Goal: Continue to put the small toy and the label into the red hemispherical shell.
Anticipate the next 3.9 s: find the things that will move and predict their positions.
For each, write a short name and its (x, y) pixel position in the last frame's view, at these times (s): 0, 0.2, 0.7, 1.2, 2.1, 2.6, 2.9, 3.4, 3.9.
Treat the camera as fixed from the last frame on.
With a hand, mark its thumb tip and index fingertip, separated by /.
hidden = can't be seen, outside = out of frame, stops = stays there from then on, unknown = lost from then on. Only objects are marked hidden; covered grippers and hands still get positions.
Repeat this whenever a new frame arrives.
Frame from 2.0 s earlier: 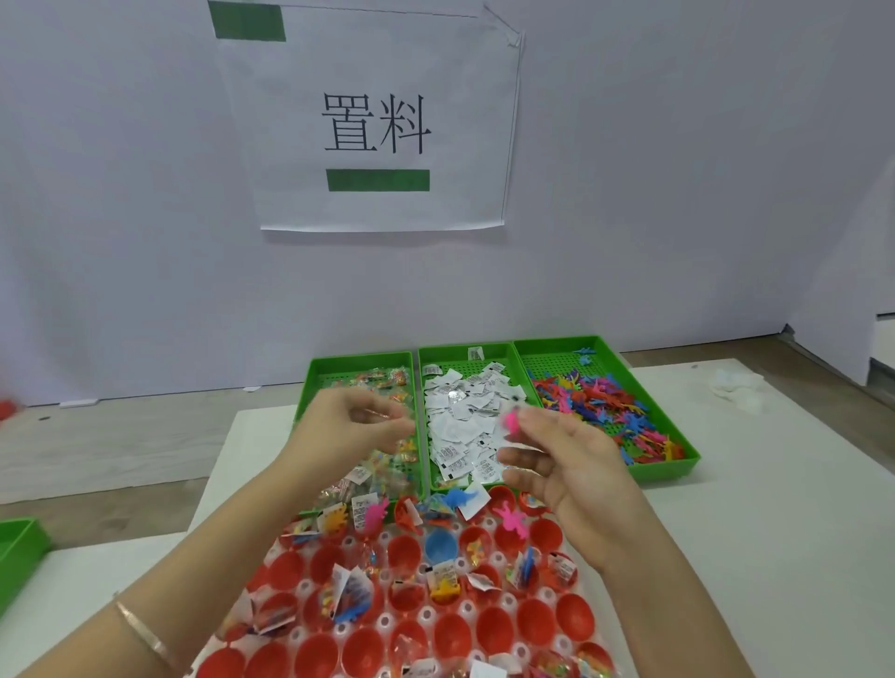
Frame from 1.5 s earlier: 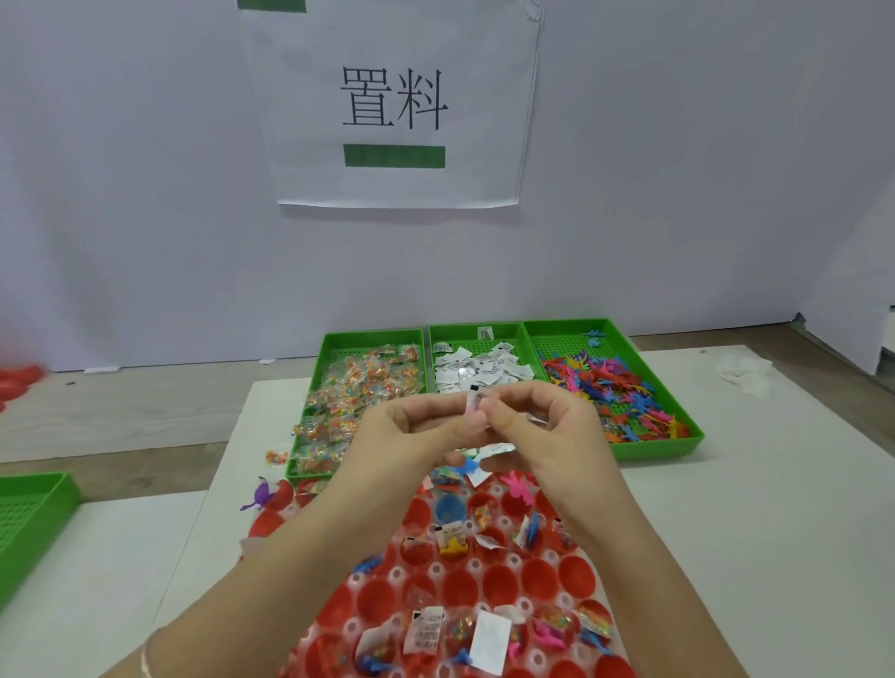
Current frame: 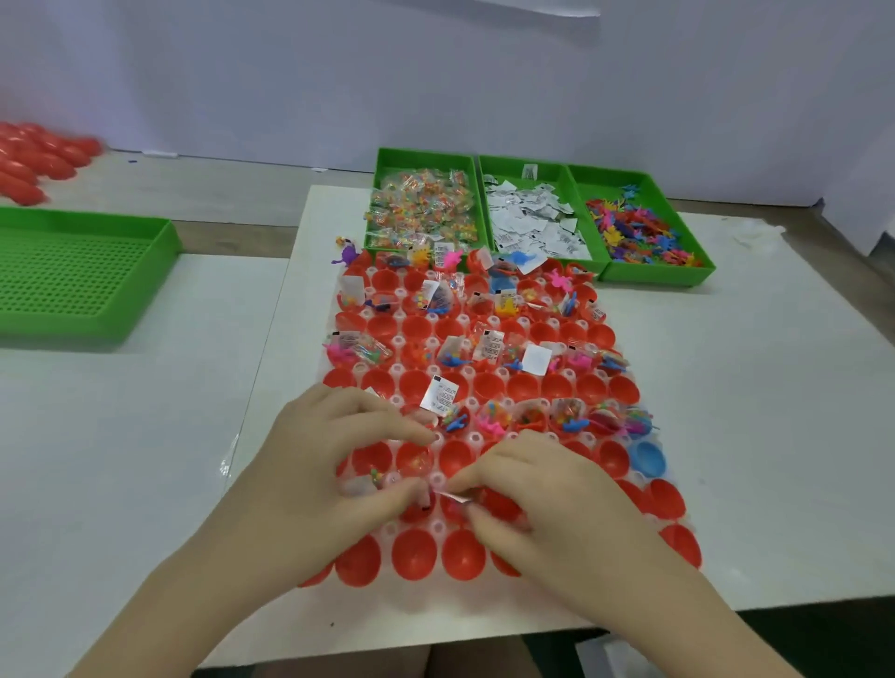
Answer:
pink toy with barcode label and packet: (454, 498) (450, 503) (452, 506) (462, 493) (457, 495) (480, 441) stops
left hand: (435, 492)/(446, 449) (435, 515)/(444, 457) (437, 527)/(434, 498) (437, 518)/(432, 483) (423, 492)/(429, 437) (430, 332)/(431, 312) (474, 227)/(480, 216) (522, 219)/(531, 214) (536, 223)/(534, 228)
right hand: (454, 507)/(434, 489) (448, 501)/(422, 480) (445, 504)/(433, 496) (465, 505)/(445, 459) (444, 504)/(441, 442) (659, 244)/(666, 238) (640, 235)/(645, 220) (610, 230)/(609, 231) (654, 214)/(660, 206)

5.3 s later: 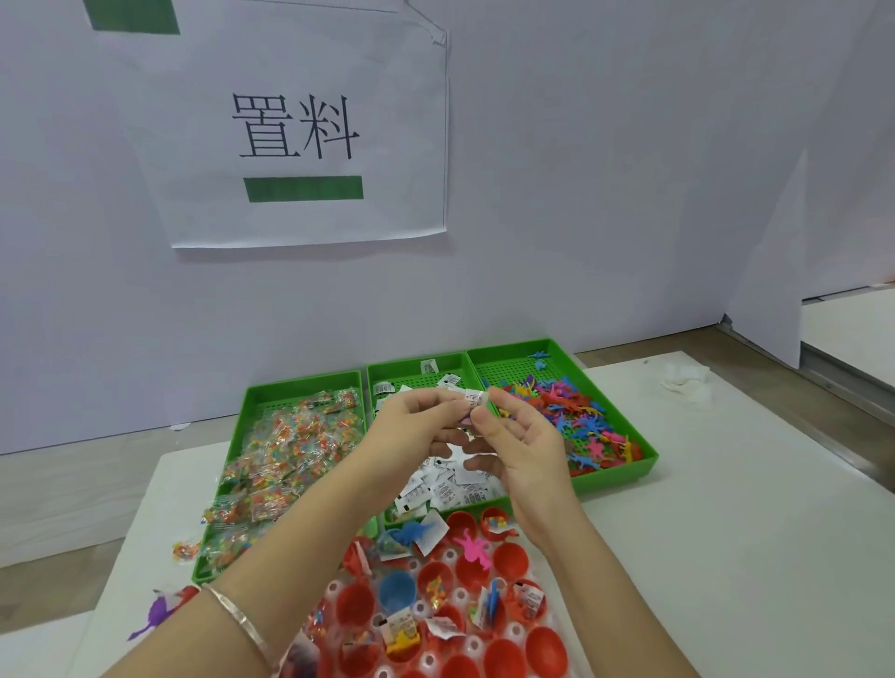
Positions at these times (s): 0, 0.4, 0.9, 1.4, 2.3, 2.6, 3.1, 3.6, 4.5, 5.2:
purple toy with label and packet: (477, 400) (494, 397) (487, 404) (480, 404) (332, 603) outside outside outside outside outside
left hand: (468, 405)/(476, 411) (367, 416)/(373, 412) (322, 460)/(331, 465) (291, 439)/(310, 428) (345, 613)/(350, 542) outside outside outside outside outside
right hand: (475, 411)/(477, 391) (491, 407)/(488, 405) (488, 407)/(486, 402) (481, 408)/(480, 402) (353, 601)/(353, 580) outside outside outside outside outside

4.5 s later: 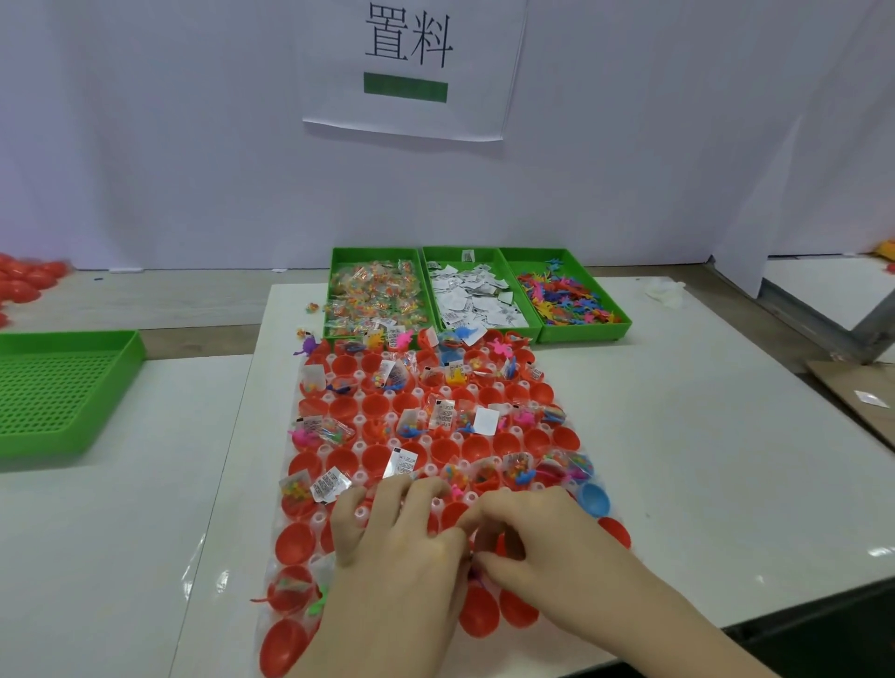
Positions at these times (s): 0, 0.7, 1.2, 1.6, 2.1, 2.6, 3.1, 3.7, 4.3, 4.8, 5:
orange toy with label and packet: hidden hidden hidden hidden hidden (594, 291) (525, 285) (511, 289) (622, 325) (557, 271) (462, 290)
left hand: (464, 609)/(461, 582) (449, 529)/(438, 521) (412, 318)/(404, 298) (475, 281)/(475, 269) (499, 307)/(499, 300) (484, 285)/(480, 296) (505, 290)/(499, 286) (505, 294)/(506, 286) (411, 302)/(411, 301) (398, 286)/(392, 297) (458, 318)/(449, 322)
right hand: (474, 547)/(442, 528) (475, 536)/(454, 496) (589, 303)/(584, 290) (531, 292)/(534, 276) (567, 285)/(567, 279) (597, 294)/(592, 284) (530, 275)/(543, 258) (512, 299)/(509, 296) (626, 329)/(628, 331) (561, 279)/(558, 279) (470, 288)/(461, 291)

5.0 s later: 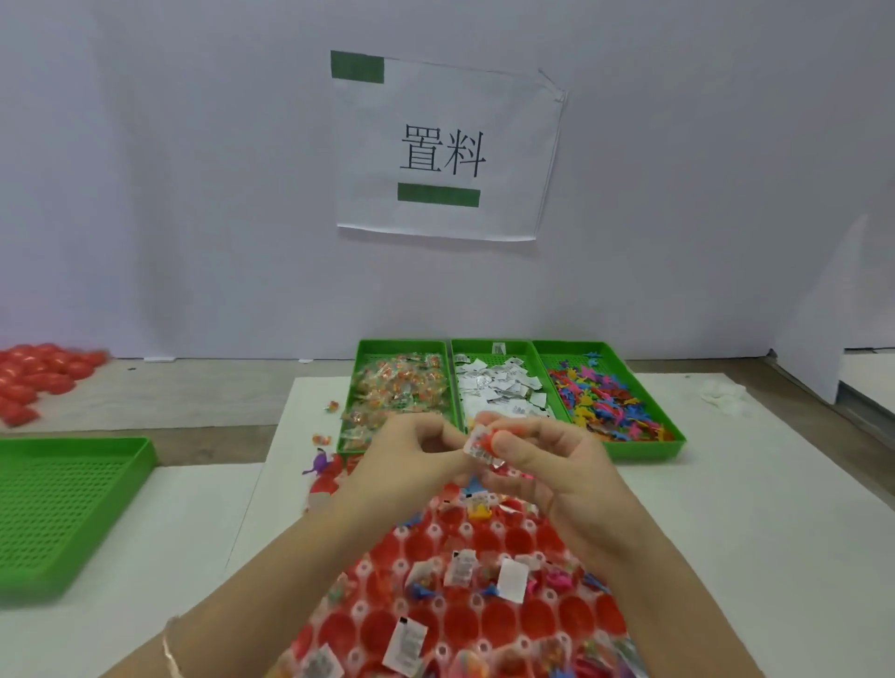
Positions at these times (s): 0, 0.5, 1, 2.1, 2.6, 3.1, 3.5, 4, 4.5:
orange toy with label and packet: (484, 445) (564, 636) outside outside outside stops
left hand: (481, 459)/(470, 468) (564, 676)/(562, 666) outside outside unknown
right hand: (493, 445)/(483, 439) (575, 642)/(567, 560) outside outside outside (641, 424)/(644, 408) (595, 417)/(600, 405) (619, 397)/(614, 394) (628, 386)/(629, 386)

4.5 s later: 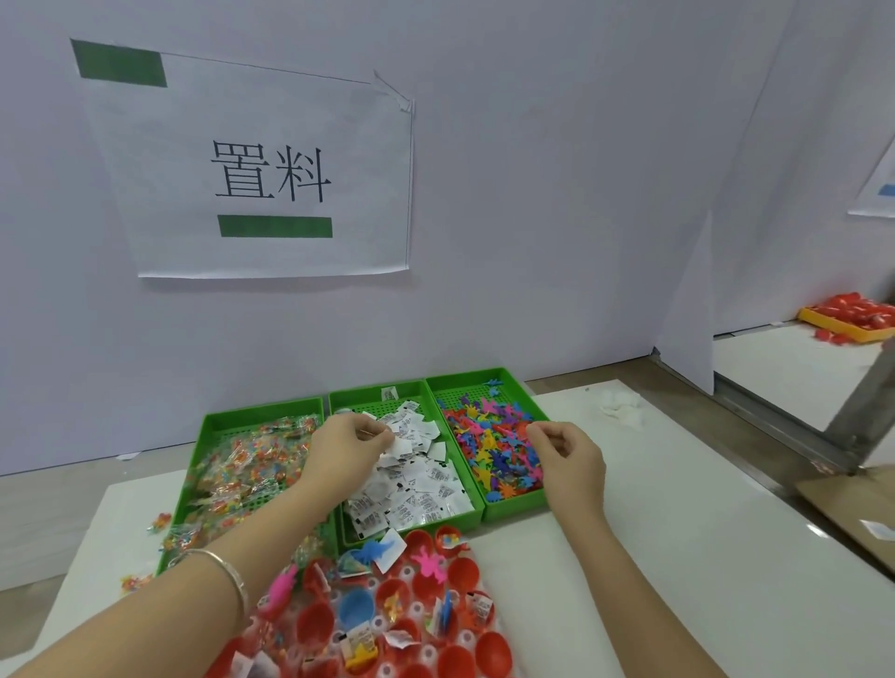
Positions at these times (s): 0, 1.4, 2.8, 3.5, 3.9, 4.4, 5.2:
pink toy with white label and packet: (534, 432) (506, 431) (405, 491) outside outside outside hidden
left hand: (391, 430)/(393, 436) (284, 492)/(282, 497) (394, 506)/(398, 490) outside outside unknown
right hand: (528, 426)/(528, 427) (509, 434)/(511, 431) (404, 505)/(397, 480) outside outside outside (522, 455)/(517, 437)

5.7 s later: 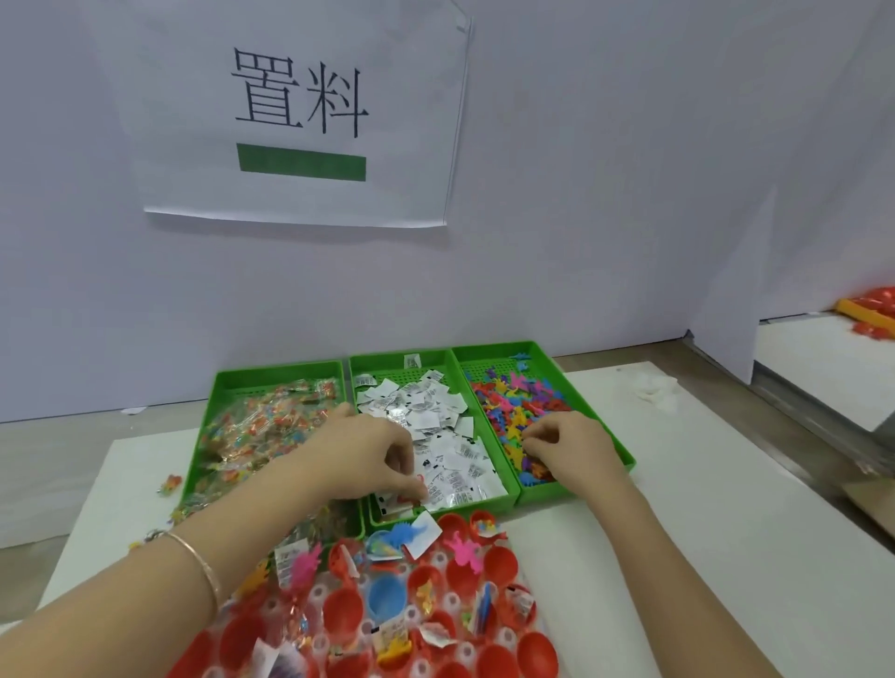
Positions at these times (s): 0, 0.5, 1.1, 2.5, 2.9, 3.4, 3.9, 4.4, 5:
dark blue toy with label: hidden hidden (538, 421) (573, 418) (583, 397) (482, 422) (450, 481) outside outside
small orange-red plastic toy: (417, 489) (428, 483) (448, 430) (427, 441) (427, 441) (427, 441) (427, 441) (427, 441) hidden
left hand: (436, 492)/(405, 473) (437, 483)/(421, 480) (448, 437)/(454, 432) (352, 467)/(359, 448) (406, 454)/(415, 445) (444, 419)/(441, 422) (457, 494)/(450, 476) outside unknown
right hand: (526, 439)/(521, 437) (542, 441)/(542, 415) (539, 418)/(542, 406) (571, 427)/(577, 412) (586, 400)/(602, 378) (492, 431)/(490, 409) (456, 486)/(452, 465) outside outside

